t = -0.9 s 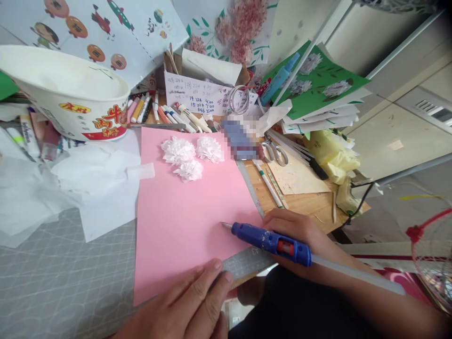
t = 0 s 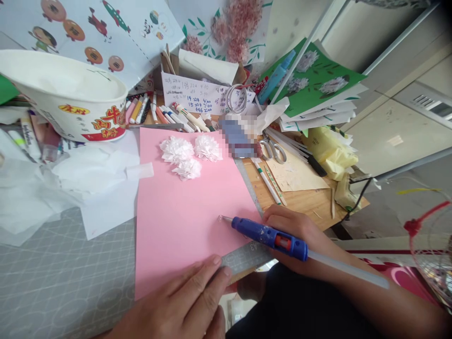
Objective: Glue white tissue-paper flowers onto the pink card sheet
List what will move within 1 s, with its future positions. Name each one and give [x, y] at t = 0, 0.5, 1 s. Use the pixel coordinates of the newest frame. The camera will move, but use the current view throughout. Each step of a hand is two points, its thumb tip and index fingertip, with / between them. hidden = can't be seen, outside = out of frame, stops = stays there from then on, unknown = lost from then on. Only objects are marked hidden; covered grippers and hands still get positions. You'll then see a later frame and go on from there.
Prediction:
right hand: [265, 243]/[267, 245] [267, 242]/[274, 247] [268, 245]/[279, 251]

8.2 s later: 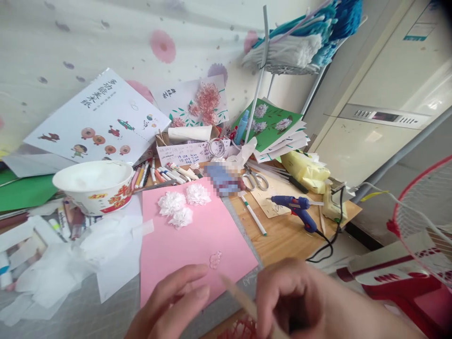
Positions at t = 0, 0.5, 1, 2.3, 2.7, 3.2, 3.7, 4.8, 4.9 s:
wooden craft stick with green print: [246, 302] [277, 262] [301, 231] [233, 221] [238, 225] [234, 214] [227, 218] stops
small white tissue-paper piece: [143, 229] [143, 229] [145, 231] [208, 230] [214, 238] [223, 242] [224, 249] [220, 249] [220, 249]
right hand: outside [269, 310]/[271, 335] [269, 227]/[266, 220] [213, 232]/[217, 229] [224, 226]/[219, 222] [219, 216]/[227, 225] [216, 219]/[226, 228] [219, 217]/[225, 225] [220, 215]/[224, 225]

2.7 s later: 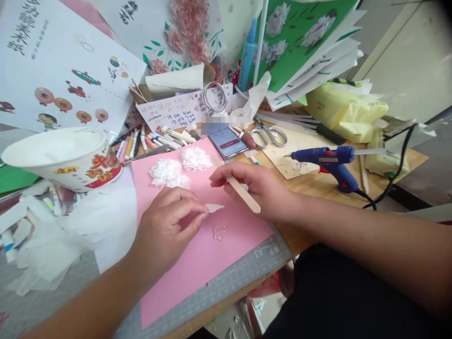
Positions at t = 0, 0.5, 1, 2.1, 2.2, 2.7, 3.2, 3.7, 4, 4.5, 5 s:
wooden craft stick with green print: [242, 192] [235, 178] [228, 184] [230, 183] [230, 184] [230, 186] [230, 190] [229, 184] [230, 181] [230, 179] [205, 193]
small white tissue-paper piece: [213, 208] [226, 212] [228, 219] [224, 220] stops
small white tissue-paper piece: hidden hidden hidden hidden hidden hidden hidden [185, 221] [206, 236] [214, 224] [214, 225]
left hand: [199, 209]/[207, 215] [217, 217]/[215, 223] [217, 216]/[216, 222] [204, 202]/[206, 206] [163, 188]/[168, 189] [100, 227]/[100, 216] [93, 228]/[88, 237] [174, 226]/[179, 230] [193, 226]/[194, 237] [201, 227]/[203, 235] [203, 225]/[207, 231]
right hand: [222, 194]/[215, 190] [214, 182]/[227, 192] [215, 186]/[228, 196] [217, 183]/[225, 193] [219, 181]/[225, 193] [213, 186]/[228, 198] [212, 183]/[227, 196] [220, 181]/[225, 191] [218, 180]/[226, 191] [217, 177]/[225, 188] [192, 199]/[214, 205]

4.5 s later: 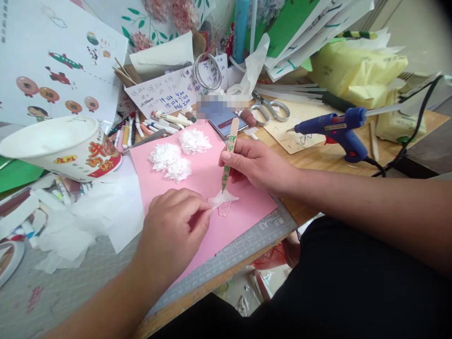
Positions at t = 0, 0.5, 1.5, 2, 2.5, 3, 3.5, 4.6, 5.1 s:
wooden craft stick with green print: [229, 155] [205, 172] [210, 178] [221, 172] [223, 171] [219, 169] [218, 167] [200, 174] [264, 139]
small white tissue-paper piece: hidden hidden hidden hidden hidden [192, 203] [220, 212] [220, 209] [210, 218]
left hand: [204, 205]/[207, 213] [206, 204]/[210, 209] [203, 198]/[207, 203] [91, 196]/[99, 198] [103, 212]/[104, 216] [185, 209]/[186, 218] [209, 217]/[215, 225] [212, 216]/[211, 215] [91, 205]/[97, 203]
right hand: [215, 155]/[224, 165] [192, 178]/[214, 182] [186, 190]/[215, 191] [206, 177]/[219, 189] [208, 176]/[219, 187] [207, 173]/[217, 183] [204, 170]/[219, 181] [195, 183]/[213, 189] [240, 144]/[244, 166]

